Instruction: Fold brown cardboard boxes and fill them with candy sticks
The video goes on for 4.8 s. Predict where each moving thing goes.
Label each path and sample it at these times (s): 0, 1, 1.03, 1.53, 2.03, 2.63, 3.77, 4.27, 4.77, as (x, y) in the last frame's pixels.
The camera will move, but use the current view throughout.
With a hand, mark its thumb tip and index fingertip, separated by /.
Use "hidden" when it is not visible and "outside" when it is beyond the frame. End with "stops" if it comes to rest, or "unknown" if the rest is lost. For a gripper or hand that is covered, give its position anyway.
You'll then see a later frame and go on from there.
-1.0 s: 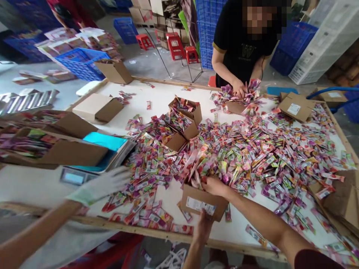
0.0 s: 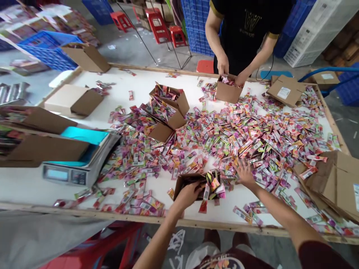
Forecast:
brown cardboard box with white label: (196, 187) (197, 196) (197, 196) (200, 197) (201, 199) (204, 199) (203, 200) (203, 200) hidden
handful of colorful candy sticks: (238, 158) (191, 173) (188, 178) (200, 177) (202, 185) (205, 184) (205, 187) hidden hidden
left hand: (201, 188)/(202, 183) (194, 186)/(197, 188) (194, 186)/(197, 188) (191, 191)/(197, 189) (188, 187)/(192, 184) (195, 183)/(197, 173) (196, 186)/(200, 181) (179, 202)/(180, 205) unknown
right hand: (234, 175)/(233, 159) (200, 176)/(194, 168) (198, 181)/(192, 173) (190, 200)/(192, 192) (212, 199)/(203, 187) (215, 174)/(212, 174) (216, 192)/(214, 193) (238, 178)/(235, 173) (225, 184)/(224, 179)

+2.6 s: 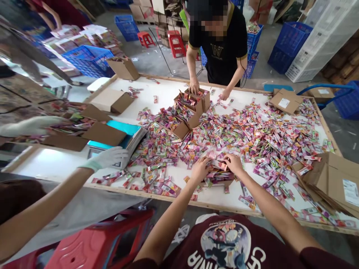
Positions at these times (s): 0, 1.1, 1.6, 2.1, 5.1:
brown cardboard box with white label: (218, 175) (217, 175) (216, 177) hidden (165, 177)
brown cardboard box with white label: (342, 183) (342, 183) (342, 183) hidden (244, 186)
left hand: (210, 164)/(212, 157) (210, 166)/(213, 164) (196, 180)/(197, 182) unknown
right hand: (226, 159)/(222, 159) (226, 172)/(224, 173) (244, 159)/(241, 157) (233, 165)/(232, 163) (263, 193)/(259, 182)

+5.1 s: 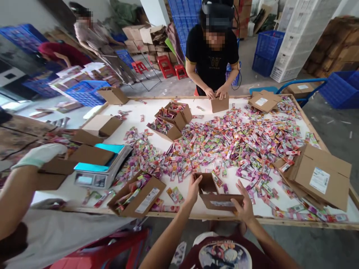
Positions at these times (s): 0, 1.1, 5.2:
brown cardboard box with white label: (218, 194) (211, 208) (200, 191)
left hand: (200, 176)/(200, 175) (208, 204)/(208, 189) (190, 201)/(189, 187)
right hand: (233, 200)/(232, 189) (224, 205)/(229, 195) (220, 181)/(224, 168)

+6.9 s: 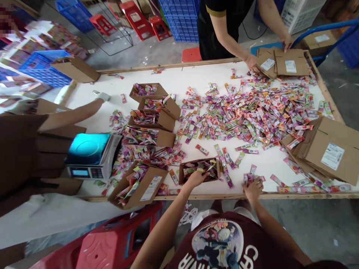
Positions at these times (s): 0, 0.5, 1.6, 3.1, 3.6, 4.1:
left hand: (208, 173)/(208, 175) (219, 182)/(221, 181) (180, 175)/(185, 171) (197, 179)/(198, 175) (182, 180)/(182, 176) (198, 181)/(201, 180)
right hand: (245, 178)/(257, 174) (230, 172)/(229, 169) (237, 150)/(237, 143) (240, 170)/(244, 161) (249, 146)/(251, 139) (230, 154)/(230, 152)

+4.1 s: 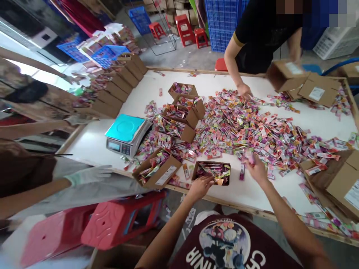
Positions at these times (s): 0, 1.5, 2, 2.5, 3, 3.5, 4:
brown cardboard box with white label: (211, 173) hidden hidden (140, 172) (143, 173) hidden hidden
brown cardboard box with white label: (345, 187) (345, 187) (345, 187) (345, 187) (345, 187) (345, 187) (356, 182)
right hand: (245, 162)/(245, 161) (220, 177)/(222, 177) (173, 159)/(170, 151) (182, 164)/(177, 159) (248, 160)/(243, 157) (304, 170)/(310, 164) outside

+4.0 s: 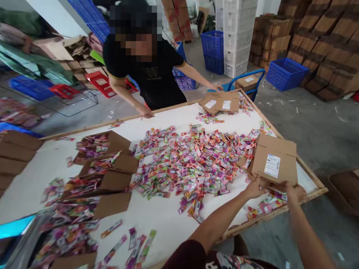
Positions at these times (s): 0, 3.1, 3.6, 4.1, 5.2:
brown cardboard box with white label: (275, 159) (138, 258) (144, 240) (149, 228) (153, 215)
left hand: (266, 195)/(260, 175) (140, 264)/(126, 267) unknown

